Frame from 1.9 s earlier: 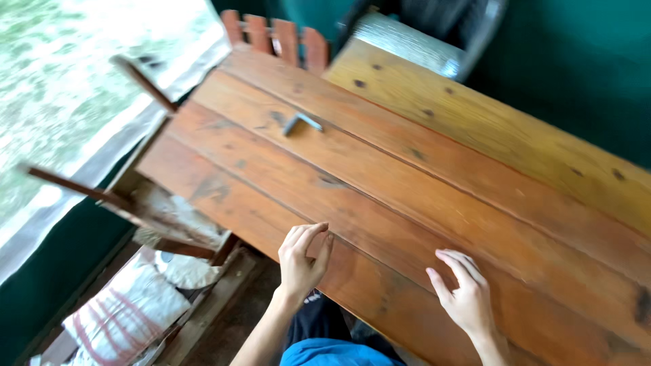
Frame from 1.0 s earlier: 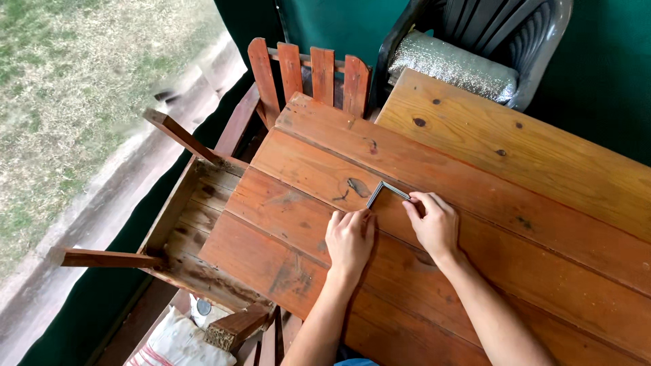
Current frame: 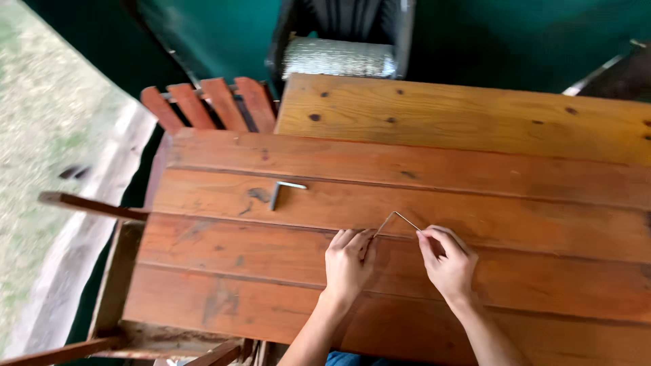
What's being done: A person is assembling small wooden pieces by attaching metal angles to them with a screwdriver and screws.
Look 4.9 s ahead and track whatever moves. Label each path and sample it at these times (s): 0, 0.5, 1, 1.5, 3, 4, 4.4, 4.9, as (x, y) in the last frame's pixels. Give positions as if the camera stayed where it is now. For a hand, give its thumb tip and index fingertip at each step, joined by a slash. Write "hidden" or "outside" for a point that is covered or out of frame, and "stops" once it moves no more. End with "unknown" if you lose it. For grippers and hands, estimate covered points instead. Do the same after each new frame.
metal angle bracket: (395, 215) (536, 282) (562, 287) (552, 280) (597, 282) outside stops
left hand: (376, 238)/(375, 231) (514, 308)/(521, 303) (541, 312)/(549, 308) (531, 302)/(537, 300) (580, 303)/(577, 304) outside outside outside
right hand: (422, 232)/(422, 236) (565, 306)/(567, 310) (594, 315)/(595, 315) (582, 306)/(584, 303) (628, 311)/(630, 312) outside outside outside

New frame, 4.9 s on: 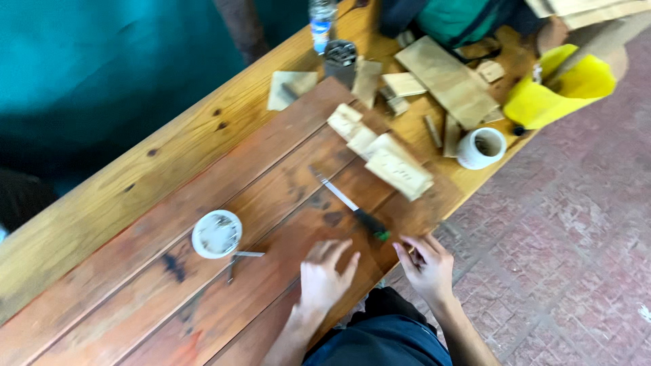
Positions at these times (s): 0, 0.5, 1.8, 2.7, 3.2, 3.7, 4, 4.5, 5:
small wooden piece with drilled holes: (399, 174) (395, 172) (252, 302) (262, 287) stops
left hand: (357, 252)/(351, 243) (372, 182)/(367, 168) (242, 331)/(221, 321) (254, 316)/(236, 307) (250, 319)/(236, 308) (244, 315)/(228, 307) (220, 302)/(206, 295) (228, 287)/(227, 285) (226, 303)/(226, 301)
right hand: (397, 245)/(399, 239) (406, 197)/(423, 171) (275, 302)/(260, 283) (278, 285)/(270, 272) (278, 288)/(270, 273) (278, 287)/(269, 271) (268, 261)/(266, 246) (262, 256)/(260, 254) (261, 264)/(255, 266)

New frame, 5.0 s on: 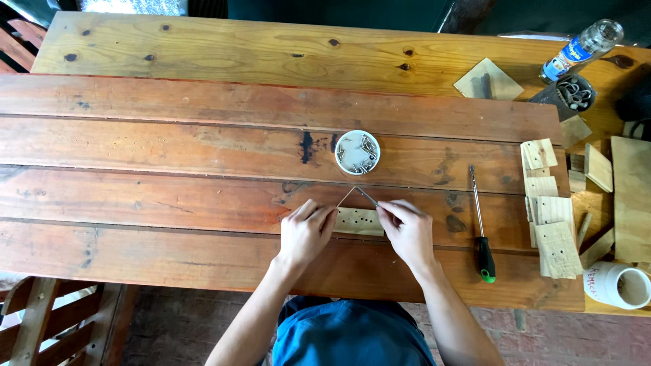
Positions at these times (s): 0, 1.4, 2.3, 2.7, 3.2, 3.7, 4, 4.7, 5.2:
metal angle bracket: (357, 188) (352, 233) (361, 215) (361, 221) (368, 234) (372, 220) (374, 223) (372, 217) (373, 217)
left hand: (334, 212)/(334, 210) (339, 241)/(339, 234) (350, 222)/(348, 215) (347, 213)/(353, 208) (380, 221)/(380, 222) (361, 234)/(357, 221) (358, 231)/(354, 221) (356, 231)/(356, 210) (356, 230)/(355, 215)
right hand: (382, 208)/(376, 205) (366, 239)/(360, 229) (377, 226)/(374, 218) (370, 235)/(370, 224) (372, 233)/(374, 220) (376, 225)/(379, 216) (373, 232)/(379, 218) (380, 223)/(377, 216) (378, 225)/(377, 215)

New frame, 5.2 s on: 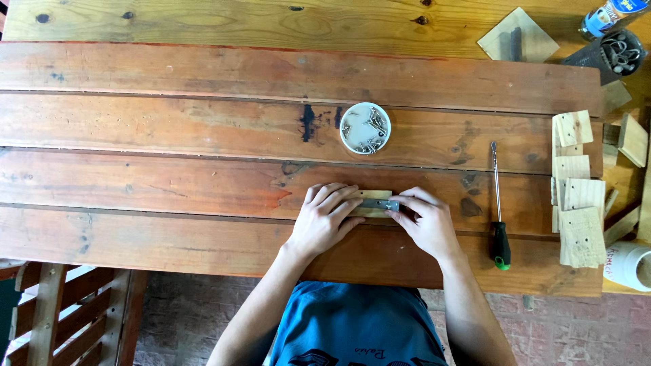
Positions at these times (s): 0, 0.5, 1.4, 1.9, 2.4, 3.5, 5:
small metal screw: hidden hidden hidden hidden (363, 212) (377, 206) (374, 204)
left hand: (364, 216)/(362, 200) (365, 216)/(362, 200) (361, 141)/(364, 142) (362, 141)/(362, 139) (357, 215)/(359, 214) (372, 213)/(373, 210) (434, 264)/(432, 257)
right hand: (388, 210)/(386, 199) (387, 212)/(385, 200) (393, 222)/(399, 206) (393, 222)/(399, 207) (404, 240)/(410, 236) (394, 233)/(394, 228) (459, 243)/(459, 240)

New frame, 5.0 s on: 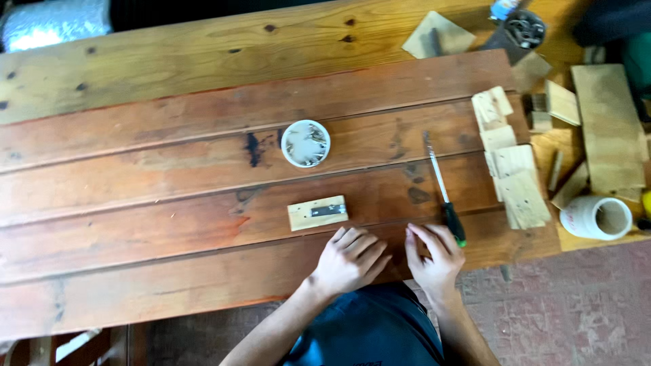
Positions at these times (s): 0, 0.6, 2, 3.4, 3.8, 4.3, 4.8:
metal angle bracket: (333, 210) (333, 210) (338, 208) (309, 197) stops
small wooden piece with drilled holes: (317, 212) (317, 212) (327, 211) (296, 201) stops
screwdriver with black and green handle: (446, 197) (449, 193) (374, 241) (357, 246) (356, 244) (358, 245) (363, 245)
small metal screw: (330, 210) (330, 210) hidden (305, 205) stops
left hand: (389, 254)/(386, 247) (437, 238)/(423, 197) (322, 212)/(323, 201) (292, 204)/(286, 193) (292, 204)/(286, 194) (294, 204)/(287, 195) (296, 209)/(290, 198)
right hand: (409, 229)/(406, 226) (438, 216)/(458, 194) (385, 259)/(386, 250) (374, 265)/(372, 255) (370, 263)/(368, 253) (372, 264)/(370, 252) (379, 261)/(378, 248)

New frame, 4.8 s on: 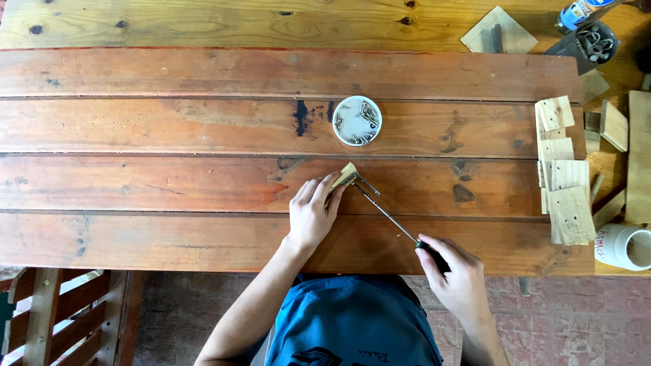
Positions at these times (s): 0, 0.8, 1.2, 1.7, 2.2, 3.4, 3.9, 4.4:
right hand: (420, 252)/(420, 239) (418, 247)/(422, 236) (419, 248)/(419, 237) (411, 255)/(415, 241) (414, 249)/(412, 235) (411, 245)/(416, 238) stops

